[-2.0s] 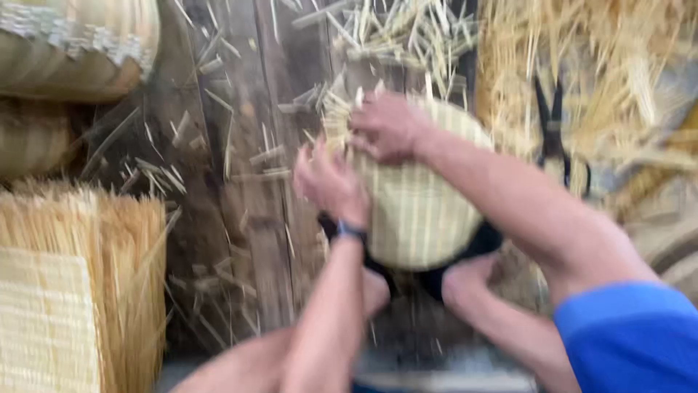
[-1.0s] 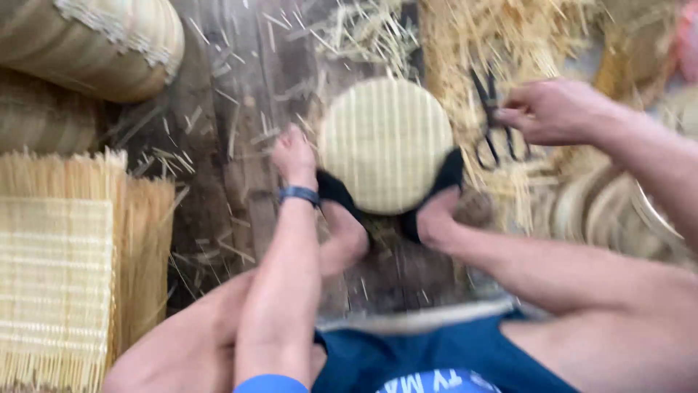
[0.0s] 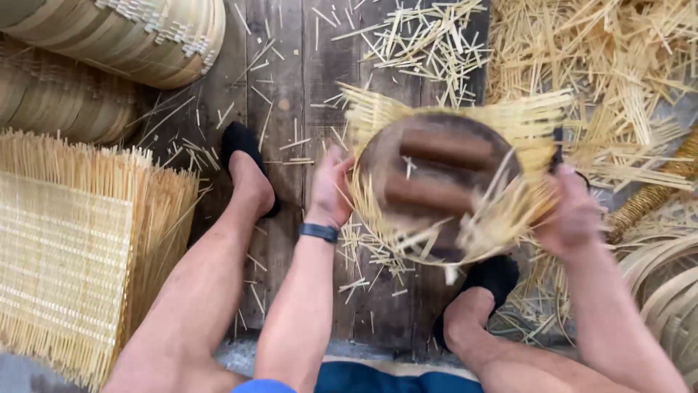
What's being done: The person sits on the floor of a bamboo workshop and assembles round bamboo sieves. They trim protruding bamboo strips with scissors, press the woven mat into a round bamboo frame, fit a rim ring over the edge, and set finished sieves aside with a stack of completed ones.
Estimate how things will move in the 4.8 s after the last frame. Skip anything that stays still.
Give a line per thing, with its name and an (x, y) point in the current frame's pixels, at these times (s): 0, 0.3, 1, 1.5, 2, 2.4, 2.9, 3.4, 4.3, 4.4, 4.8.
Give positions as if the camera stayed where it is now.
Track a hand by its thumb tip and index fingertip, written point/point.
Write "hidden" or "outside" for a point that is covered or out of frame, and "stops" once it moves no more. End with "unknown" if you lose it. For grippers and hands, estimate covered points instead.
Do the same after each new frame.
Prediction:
round woven bamboo sieve: (445, 183) (422, 193) (425, 196) (428, 200) (428, 200) (428, 200) (428, 200) (428, 200) (427, 183) stops
dark round wooden mold with two battens: (438, 180) (418, 190) (424, 191) (428, 197) (428, 197) (428, 197) (428, 197) (428, 197) (427, 181) stops
large black scissors: (558, 151) (558, 151) (558, 151) (558, 151) (558, 151) (558, 151) (558, 151) (558, 151) (524, 202) (509, 198) (515, 174)
left hand: (333, 151)/(373, 154) (348, 163)/(337, 156) (419, 208)/(396, 168) (207, 198)/(213, 195) (258, 191)/(256, 184) (251, 194)/(249, 189) (249, 215)/(248, 208) (242, 214)/(247, 213) (455, 196)/(419, 157) (456, 195)/(418, 155) (456, 201)/(420, 156)
right hand: (559, 169)/(522, 164) (531, 186)/(524, 178) (427, 190)/(420, 157) (507, 206)/(505, 198) (547, 252)/(543, 239) (545, 308)/(542, 298) (508, 303)/(504, 293) (528, 238)/(526, 235) (519, 224)/(547, 230) (503, 216)/(533, 210) (526, 185)/(549, 188)

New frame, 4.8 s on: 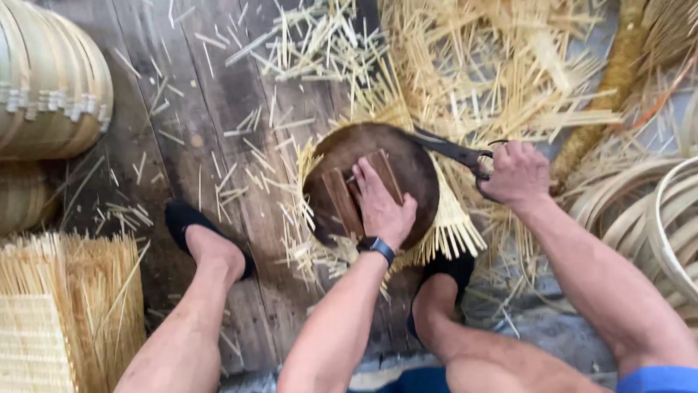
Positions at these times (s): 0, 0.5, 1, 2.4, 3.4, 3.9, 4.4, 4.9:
round woven bamboo sieve: (373, 190) (377, 200) (378, 200) (373, 203) (378, 204) (376, 203) (371, 194) (365, 201)
dark round wooden mold with two battens: (372, 188) (376, 198) (378, 200) (373, 203) (378, 204) (376, 203) (371, 194) (365, 201)
large black scissors: (467, 156) (446, 156) (437, 147) (470, 152) (450, 154) (443, 151) (560, 85) (443, 179)
left hand: (410, 200)/(361, 164) (403, 214)/(374, 165) (395, 227)/(393, 171) (367, 242)/(396, 228) (412, 218)/(370, 174) (406, 230)/(375, 176) (401, 169)/(372, 105) (411, 178)/(370, 141)
right hand: (479, 165)/(503, 163) (471, 165)/(484, 161) (463, 159)/(479, 151) (475, 168)/(509, 150) (469, 153)/(474, 150) (462, 157)/(476, 150) (526, 116)/(526, 130) (419, 169)/(433, 176)

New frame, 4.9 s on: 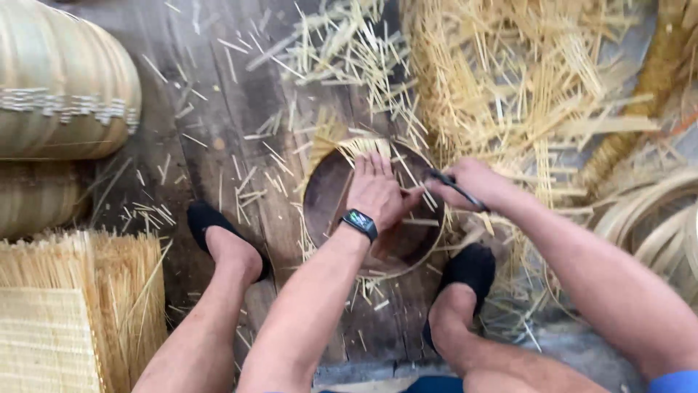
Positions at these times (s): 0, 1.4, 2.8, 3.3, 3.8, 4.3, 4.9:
round woven bamboo sieve: (374, 207) (377, 207) (375, 211) (387, 216) (380, 216) (388, 223) (388, 203)
dark round wooden mold with two battens: (374, 207) (377, 207) (375, 211) (387, 216) (380, 216) (388, 223) (388, 203)
large black scissors: (454, 188) (471, 163) (515, 132) (545, 127) stops
left hand: (420, 184)/(378, 147) (401, 238)/(370, 168) (387, 260)/(372, 176) (391, 140)/(380, 140) (396, 147)/(384, 145) (320, 202)/(316, 201) (323, 226)/(322, 232)
right hand: (429, 176)/(443, 182) (493, 169)/(510, 166) (516, 157)/(529, 158) (444, 190)/(446, 179) (441, 182)/(446, 184) (453, 211)/(457, 207) (452, 207)/(455, 209)

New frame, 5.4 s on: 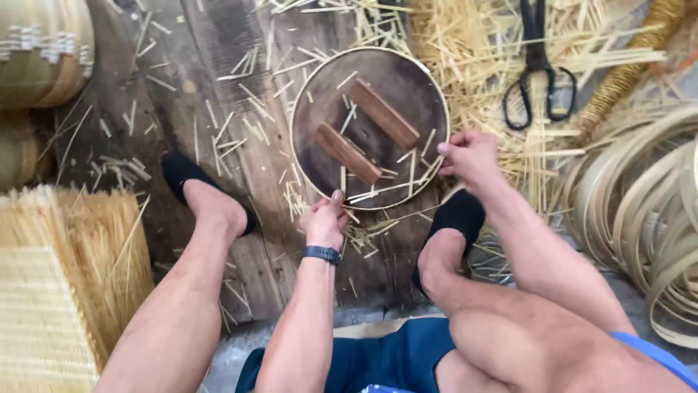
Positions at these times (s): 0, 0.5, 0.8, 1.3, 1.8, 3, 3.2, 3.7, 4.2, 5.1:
round woven bamboo sieve: (370, 129) (369, 132) (367, 117) (365, 133) (380, 58) (322, 123) (345, 128) (353, 117) outside outside
dark round wooden mold with two battens: (370, 129) (368, 132) (366, 119) (364, 135) (383, 89) (410, 164) (413, 176) (307, 168) stops
left hand: (339, 192)/(333, 198) (350, 205)/(344, 207) (352, 195)/(345, 200) (299, 170)/(303, 177) (323, 61)/(328, 57) (223, 56)/(227, 111) (264, 61)/(262, 107) (403, 192)/(412, 162) outside outside
right hand: (440, 152)/(446, 153) (432, 160)/(437, 159) (428, 168)/(436, 163) (333, 156)/(355, 130) (344, 121)/(345, 106) (423, 203)/(405, 187) (429, 213)/(418, 193) (441, 201)/(439, 180) (444, 186)/(441, 169) (455, 186)/(454, 172)

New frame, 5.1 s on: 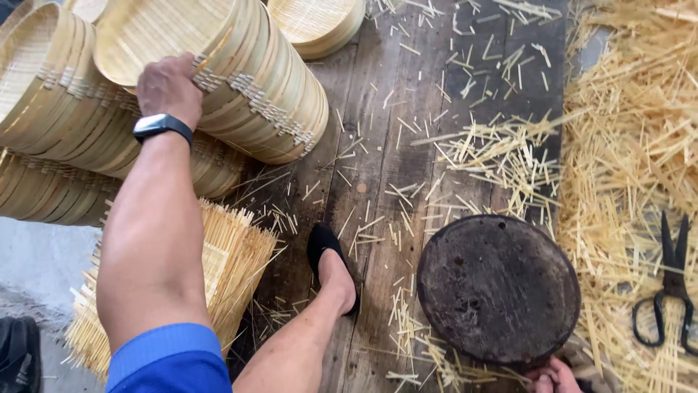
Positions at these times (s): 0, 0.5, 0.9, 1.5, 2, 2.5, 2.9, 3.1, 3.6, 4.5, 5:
round woven bamboo sieve: (169, 31) (177, 47) (177, 47) hidden hidden hidden hidden hidden hidden hidden hidden
square woven bamboo mat: (164, 284) (164, 284) (164, 284) (174, 287) (171, 286) (199, 269) (204, 273) (201, 270) (202, 268) (141, 178) (504, 267)
left hand: (183, 76)/(192, 64) (209, 114)/(172, 80) (225, 288)/(201, 270) (230, 305)/(200, 289) (223, 304)/(207, 287) (265, 281)/(223, 254) (268, 290)/(238, 263) (267, 287)/(240, 263) (271, 291)/(240, 271) (277, 247)/(279, 227) (472, 355)/(501, 345)
right hand: (541, 368)/(542, 352) (550, 369)/(553, 353) (529, 347)/(522, 360) (516, 347)/(510, 349) (516, 351)/(510, 352) (508, 347)/(503, 347) (509, 350)/(504, 349) (508, 350)/(502, 349) (506, 350)/(502, 349) (537, 353)/(529, 349) (621, 301)/(593, 293)

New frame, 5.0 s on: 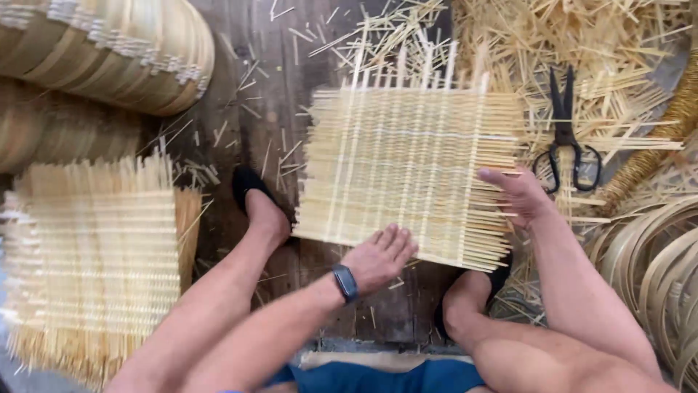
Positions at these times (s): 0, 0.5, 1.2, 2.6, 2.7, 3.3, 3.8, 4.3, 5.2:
square woven bamboo mat: (406, 169) (403, 168) (417, 155) (397, 186) stops
thin bamboo rim ring: hidden hidden hidden (589, 372) (532, 338) (462, 113) (437, 125) (401, 139) (397, 174)
left hand: (392, 258)/(413, 240) (328, 181)/(325, 176) (396, 242)/(417, 191) (452, 118)/(489, 206) (465, 103)/(450, 214) (291, 123)/(318, 135) (296, 129)/(312, 150) (288, 137)/(313, 140) (331, 183)/(325, 176)
right hand: (503, 165)/(484, 166) (478, 168)/(478, 159) (486, 164)/(492, 155) (519, 219)/(543, 201) (465, 217)/(480, 205) (666, 88)/(597, 119) (616, 121)/(565, 155) (524, 135)/(505, 139) (467, 165)/(474, 160)

